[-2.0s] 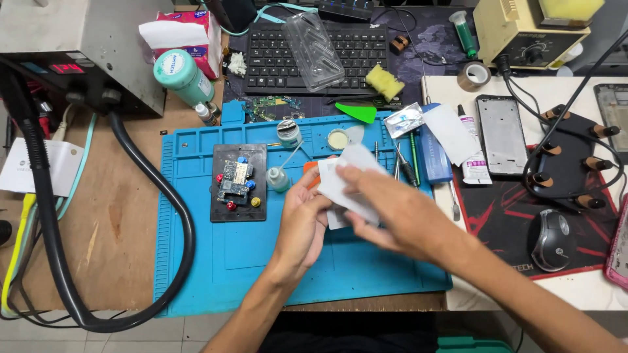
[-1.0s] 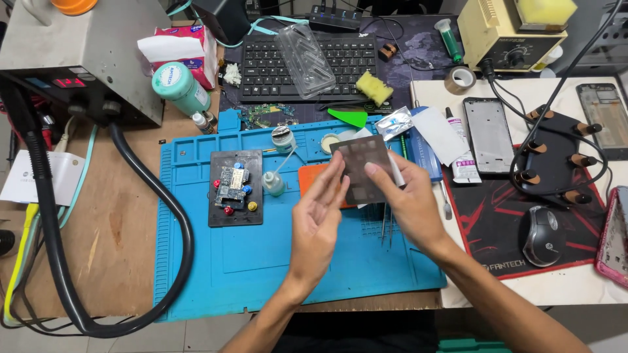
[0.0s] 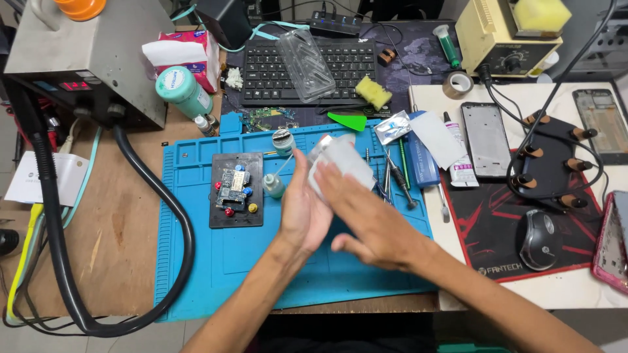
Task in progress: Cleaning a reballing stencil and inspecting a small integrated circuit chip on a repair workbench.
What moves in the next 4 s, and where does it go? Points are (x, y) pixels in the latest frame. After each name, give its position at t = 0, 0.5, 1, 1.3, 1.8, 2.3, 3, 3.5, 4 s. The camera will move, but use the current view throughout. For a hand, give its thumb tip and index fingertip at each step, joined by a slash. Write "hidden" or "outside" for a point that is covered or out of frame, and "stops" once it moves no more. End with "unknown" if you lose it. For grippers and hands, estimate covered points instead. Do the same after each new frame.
metal reballing stencil: (327, 157) (329, 183) (343, 196) (341, 191) (346, 202) (344, 200) (351, 199) (347, 212) (329, 193)
white tissue: (343, 165) (349, 149) (354, 156) (383, 171) (363, 178) (372, 189) (376, 177) (379, 185) (356, 181)
left hand: (297, 150)/(341, 141) (294, 142)/(340, 135) (319, 156)/(347, 153) (326, 159)/(342, 161) (339, 173)/(336, 141) (332, 169)/(347, 151) (343, 174)/(349, 147) (348, 192)/(333, 152) (302, 163)/(334, 145)
right hand: (326, 242)/(314, 173) (326, 229)/(314, 164) (346, 215)/(337, 172) (394, 164)/(378, 159) (366, 187)/(344, 183) (359, 179)/(350, 195) (374, 163)/(352, 161) (340, 199)/(343, 187) (345, 223)/(344, 174)

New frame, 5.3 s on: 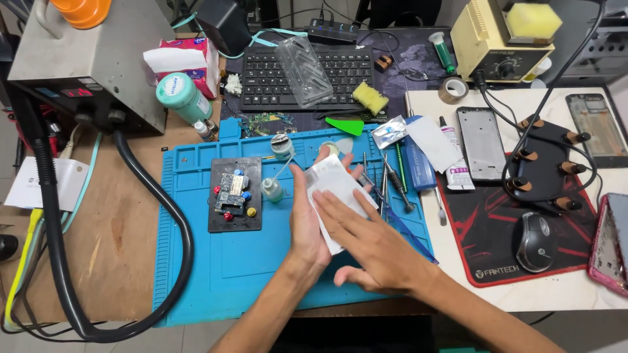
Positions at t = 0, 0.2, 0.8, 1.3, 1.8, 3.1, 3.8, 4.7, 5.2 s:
metal reballing stencil: (326, 181) (333, 202) (336, 204) (342, 176) (350, 144) (350, 156) stops
white tissue: (339, 194) (338, 163) (354, 185) (385, 175) (376, 117) (331, 116) (328, 131) (319, 107) (304, 113)
small teal solder paste jar: (283, 147) (283, 147) (283, 147) (283, 147) (283, 147) (279, 130) (290, 138) (296, 112) (297, 124)
round teal jar lid: (329, 148) (329, 148) (329, 148) (329, 148) (329, 148) (307, 120) (305, 135) (306, 110) hidden
left hand: (289, 165)/(329, 148) (306, 166)/(330, 152) (320, 169)/(325, 142) (310, 168)/(317, 143) (246, 168)/(241, 158) (287, 142)/(289, 115) (286, 135)/(298, 131) (307, 125)/(296, 98) (280, 205)/(272, 169)
right hand: (333, 281)/(314, 203) (334, 193)/(326, 153) (336, 173)/(331, 179) (368, 183)/(364, 174) (390, 129)/(375, 113) (308, 133)/(318, 120) (309, 148)/(299, 117) (303, 121)/(318, 103) (308, 129)/(305, 103)

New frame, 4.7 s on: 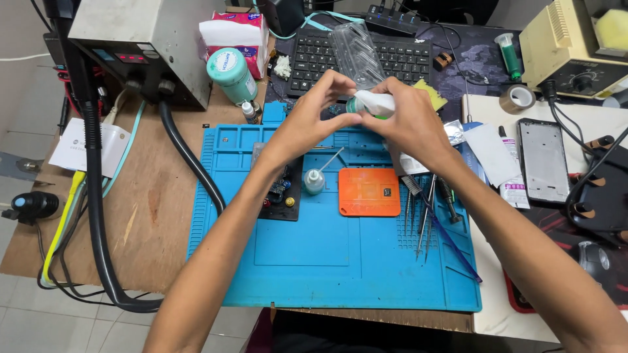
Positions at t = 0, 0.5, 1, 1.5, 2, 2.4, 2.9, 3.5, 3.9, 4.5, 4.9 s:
white tissue: (376, 102) (356, 107) (357, 109) (363, 105) (368, 116) (373, 118) (421, 180) (455, 231) (455, 230) (459, 229) (462, 228)
small teal solder paste jar: (353, 105) (348, 117) (343, 116) (349, 114) (343, 127) (350, 133) (356, 140) stops
round teal jar lid: (359, 104) hidden hidden hidden (350, 120) (352, 127) (357, 135) stops
small needle-tip squeeze bottle: (313, 181) (311, 181) (313, 110) (318, 104) stops
purple toothbrush: (443, 230) (443, 230) (443, 230) (443, 230) (443, 230) (443, 230) (443, 230) (443, 230) (449, 217) stops
left hand: (366, 120)/(357, 90) (324, 200)/(320, 162) (318, 118)/(316, 97) (323, 116)/(315, 69) (349, 143)/(344, 119) (356, 144)/(348, 125) (354, 152)/(341, 119) (383, 198)/(383, 192) (383, 199)/(382, 194) (382, 192)/(380, 189) (384, 189)/(382, 184)
right hand: (357, 115)/(375, 98) (359, 124)/(359, 96) (355, 126)/(355, 97) (357, 122)/(361, 95) (344, 136)/(356, 114) (352, 131)/(368, 123) (419, 188)/(408, 179) (441, 242)/(442, 220) (443, 241)/(446, 224) (443, 244)/(449, 228) (442, 240)/(446, 221)

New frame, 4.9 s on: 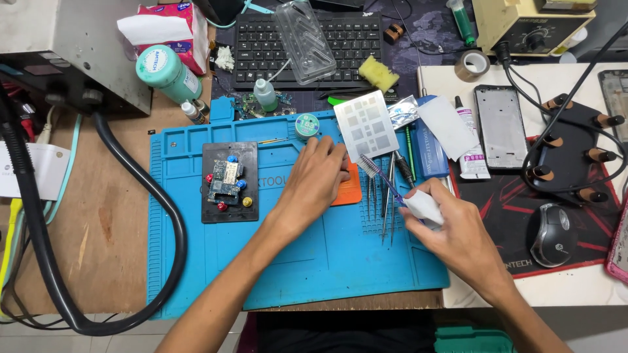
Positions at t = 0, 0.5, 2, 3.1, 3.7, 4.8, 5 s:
white tissue: (423, 207) (404, 227) (370, 242) (407, 219) (409, 221) stops
purple toothbrush: (399, 199) (379, 208) (350, 219) (378, 222) (380, 223) (384, 225) (385, 223)
small black IC chip: hidden (339, 172) (323, 173) (333, 211) (334, 215) (330, 211) (325, 209)
left hand: (346, 176)/(343, 171) (335, 173)/(343, 167) (312, 181)/(324, 165) (328, 227)/(339, 201) (329, 232)/(339, 205) (321, 223)/(335, 201) (317, 222)/(329, 195)
right hand: (404, 222)/(408, 202) (380, 233)/(373, 195) (380, 245)/(356, 203) (381, 218)/(368, 203) (383, 220)/(371, 204) stops

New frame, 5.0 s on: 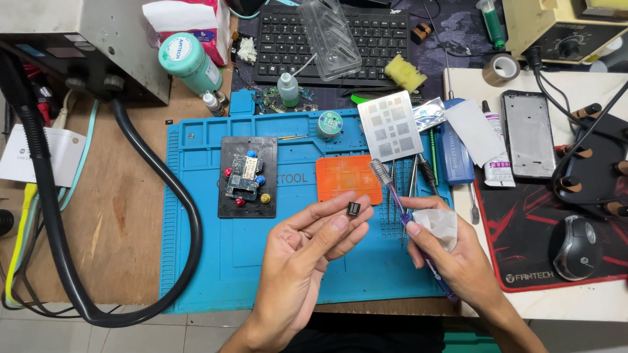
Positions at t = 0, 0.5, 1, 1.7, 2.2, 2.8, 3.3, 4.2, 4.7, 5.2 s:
white tissue: (437, 227) (437, 229) (441, 266) (405, 274) (407, 263) (407, 216) (404, 181) (361, 198) (372, 191) (357, 185)
purple toothbrush: (410, 226) (409, 228) (410, 238) (384, 239) (389, 235) (400, 195) (403, 232) stops
small black IC chip: (353, 209) (348, 206) (345, 197) (346, 195) (346, 193) (339, 184) (343, 184) (349, 183) hidden hidden
left hand: (344, 222)/(355, 194) (338, 219)/(349, 192) (326, 211)/(344, 185) (335, 208)/(347, 183) (330, 205)/(344, 181) (333, 195)/(339, 173) (350, 188)/(349, 176) (346, 185)/(347, 161) (354, 182)/(342, 136) (360, 183)/(357, 178)
right hand: (409, 225)/(395, 206) (410, 227)/(395, 207) (405, 259)/(407, 218) (391, 265)/(384, 224) (389, 267)/(383, 225) (407, 227)/(395, 178) (382, 193)/(383, 158) (381, 174)/(350, 169) (367, 171)/(364, 164) (359, 167)/(355, 167)

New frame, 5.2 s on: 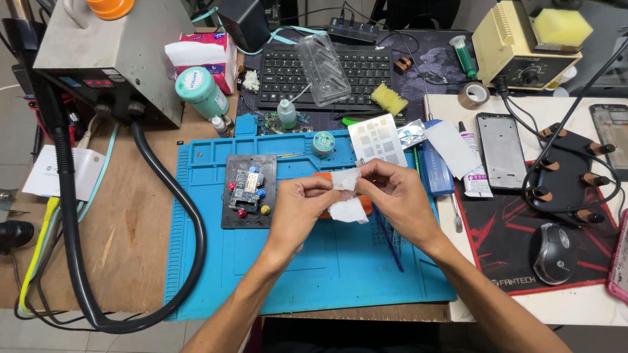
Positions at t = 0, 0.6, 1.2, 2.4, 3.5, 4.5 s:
white tissue: (346, 194) (353, 194) (356, 187) (356, 196) (364, 190) (354, 187)
left hand: (350, 193)/(347, 189) (348, 194)/(353, 182) (345, 182)/(343, 192) (347, 182)/(351, 173) (362, 195)/(367, 168) (336, 182)/(353, 162)
right hand: (348, 178)/(344, 178) (351, 179)/(352, 177) (354, 175)/(356, 178) (352, 175)/(351, 179) (356, 173)/(356, 168) (348, 176)/(353, 172)

